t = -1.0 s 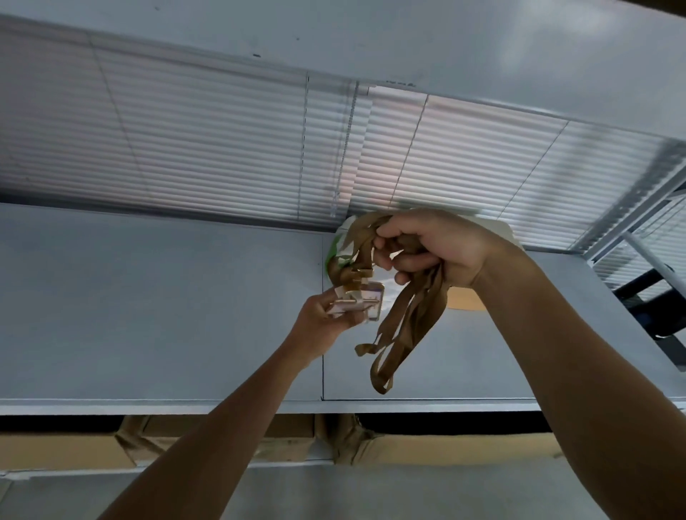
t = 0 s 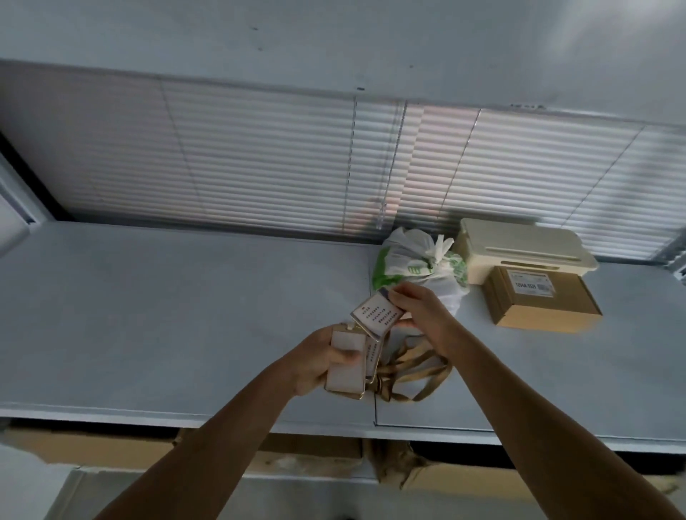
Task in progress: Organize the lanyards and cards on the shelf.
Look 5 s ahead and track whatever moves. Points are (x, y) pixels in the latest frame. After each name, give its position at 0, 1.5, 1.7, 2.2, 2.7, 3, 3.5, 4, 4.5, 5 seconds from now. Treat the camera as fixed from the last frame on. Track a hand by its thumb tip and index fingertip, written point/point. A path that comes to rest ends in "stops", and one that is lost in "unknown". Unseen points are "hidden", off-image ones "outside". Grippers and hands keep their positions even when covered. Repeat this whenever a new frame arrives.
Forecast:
bunch of brown lanyards with ID cards: (373, 348) (359, 291) (358, 290) (322, 294) (303, 300) (305, 297) (327, 265) (351, 297) (346, 295) (349, 300)
left hand: (360, 361)/(368, 337) (355, 289)/(354, 281) (331, 306)/(343, 296) (296, 320)/(320, 299) (277, 315)/(301, 312) (283, 308)/(299, 304) (292, 253)/(305, 244) (332, 269)/(333, 261) (331, 263)/(330, 247) (337, 274)/(332, 246)
right hand: (390, 296)/(387, 301) (367, 308)/(358, 308) (395, 277)/(375, 292) (338, 295)/(340, 279) (325, 274)/(325, 282) (319, 280)/(324, 279) (353, 366)/(352, 361) (362, 347)/(356, 344) (339, 342)/(353, 313) (337, 353)/(339, 327)

